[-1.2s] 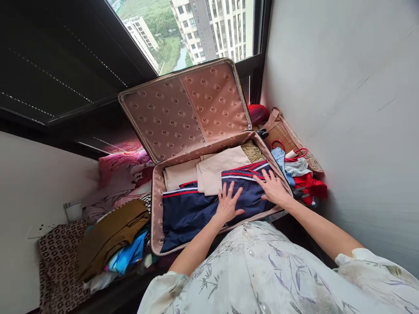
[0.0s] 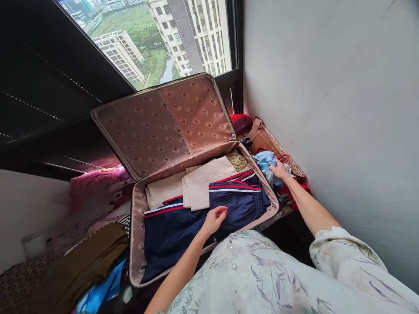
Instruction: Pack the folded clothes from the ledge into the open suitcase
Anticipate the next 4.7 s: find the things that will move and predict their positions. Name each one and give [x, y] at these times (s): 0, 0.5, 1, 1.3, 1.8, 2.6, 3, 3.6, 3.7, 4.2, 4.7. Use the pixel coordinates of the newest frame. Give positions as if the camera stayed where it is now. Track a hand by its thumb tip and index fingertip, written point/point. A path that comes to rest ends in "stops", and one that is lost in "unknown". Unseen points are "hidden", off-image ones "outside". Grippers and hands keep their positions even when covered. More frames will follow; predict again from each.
light blue and white underwear bundle: [266, 166] [248, 158] [225, 191] [230, 195] [235, 193] [222, 200] [216, 190] [216, 169] [217, 167] stops
left hand: [229, 213]/[228, 210] [238, 197]/[231, 174] [219, 199]/[226, 199] [238, 219]/[241, 208] [222, 203]/[230, 200] [214, 195]/[229, 188] [221, 194]/[223, 186] [210, 188]/[198, 179] [209, 187]/[203, 176] [222, 178]/[220, 169] [220, 179]/[220, 169]
right hand: [266, 163]/[266, 163] [258, 155]/[255, 151] [239, 168]/[238, 167] [235, 176]/[231, 176] [258, 160]/[260, 157] [220, 190]/[218, 171] [231, 202]/[227, 191] [228, 157]/[231, 144] [227, 170]/[225, 160] [227, 175]/[225, 165] [283, 176]/[277, 168]

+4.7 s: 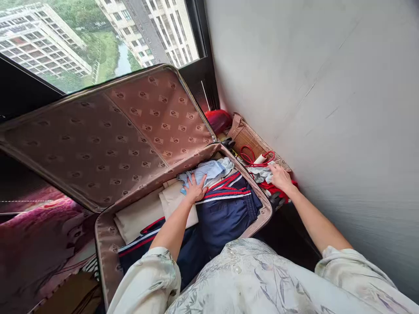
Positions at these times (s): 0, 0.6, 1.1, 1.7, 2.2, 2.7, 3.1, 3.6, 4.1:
red and white underwear bundle: [275, 184] [272, 179] [228, 181] [202, 211] [198, 222] [177, 242] [159, 220] [165, 211] [165, 209]
left hand: [207, 186]/[205, 175] [203, 206]/[204, 200] [201, 195]/[215, 191] [179, 228]/[177, 222] [212, 216]/[202, 192] [184, 253]/[191, 228] [137, 216]/[124, 210] [164, 215]/[157, 206] [167, 205]/[162, 197]
right hand: [272, 174]/[264, 166] [279, 166]/[277, 163] [227, 215]/[218, 211] [222, 197]/[227, 185] [210, 208]/[203, 205] [177, 212]/[180, 202] [186, 204]/[191, 194] [187, 216]/[181, 205] [212, 168]/[213, 160]

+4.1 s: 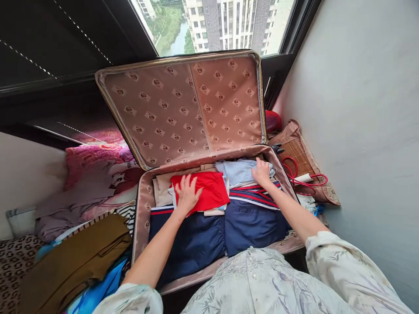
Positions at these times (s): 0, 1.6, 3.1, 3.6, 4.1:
light blue and white underwear bundle: [241, 173] [256, 182] [250, 175] stops
white patterned garment: [308, 203] [308, 203] [303, 206] [318, 206] [293, 219]
right hand: [252, 169]/[254, 160] [266, 187]/[262, 186] [312, 209]/[315, 213] [330, 211]/[325, 209] [321, 221]/[308, 209]

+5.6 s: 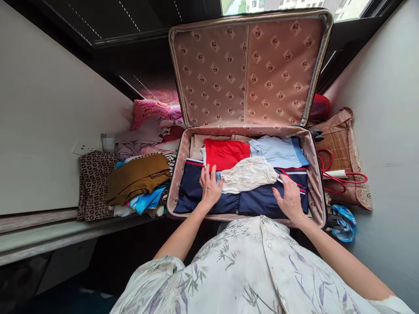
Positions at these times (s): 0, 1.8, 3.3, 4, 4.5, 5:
mustard brown garment: [137, 177] [130, 181] [162, 182] [209, 149] [214, 149] [201, 154]
left hand: [223, 179]/[215, 167] [125, 184]/[116, 184] [127, 180]/[141, 161] [204, 162]/[203, 148] [208, 165]/[206, 153] [117, 205]/[122, 187]
right hand: [273, 189]/[277, 176] [225, 193]/[227, 182] [199, 182]/[201, 180] [217, 158]/[223, 147] [218, 165]/[223, 155] [182, 182]/[176, 170]

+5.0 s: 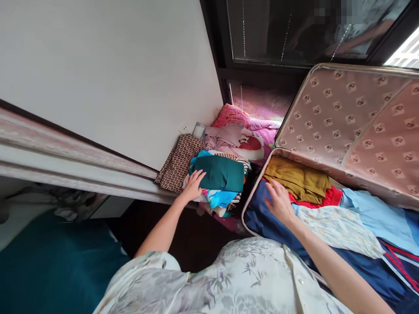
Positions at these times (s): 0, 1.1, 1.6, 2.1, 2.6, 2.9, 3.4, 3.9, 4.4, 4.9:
dark green garment: [219, 173] [215, 166] [285, 185] [283, 223] [283, 223] [279, 219] stops
turquoise floral garment: [220, 197] [220, 197] [220, 197] [220, 197] [220, 197] [212, 177] [206, 172] [203, 175] [229, 196] [338, 234]
left hand: [200, 187]/[208, 173] [193, 171]/[202, 164] [254, 182]/[264, 180] [258, 228]/[270, 221] [261, 229]/[275, 217] [228, 205]/[230, 185] [205, 183]/[209, 175] [214, 194]/[214, 185] [213, 190]/[229, 186] unknown

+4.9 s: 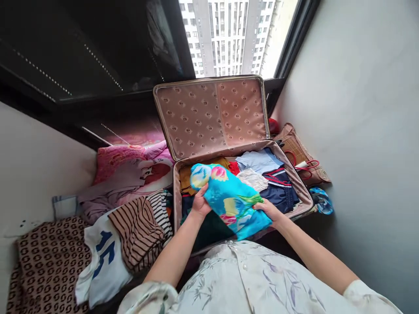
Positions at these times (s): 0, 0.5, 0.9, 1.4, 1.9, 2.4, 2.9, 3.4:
turquoise floral garment: [229, 200] [285, 173] [280, 172] [279, 177] [288, 169] [272, 173] stops
right hand: [252, 209]/[247, 203] [292, 198]/[293, 185] [273, 170]/[269, 161] [271, 155]/[269, 152] [278, 152]/[271, 152] [271, 171]/[267, 163] [272, 174]/[270, 167] [278, 207]/[276, 206]

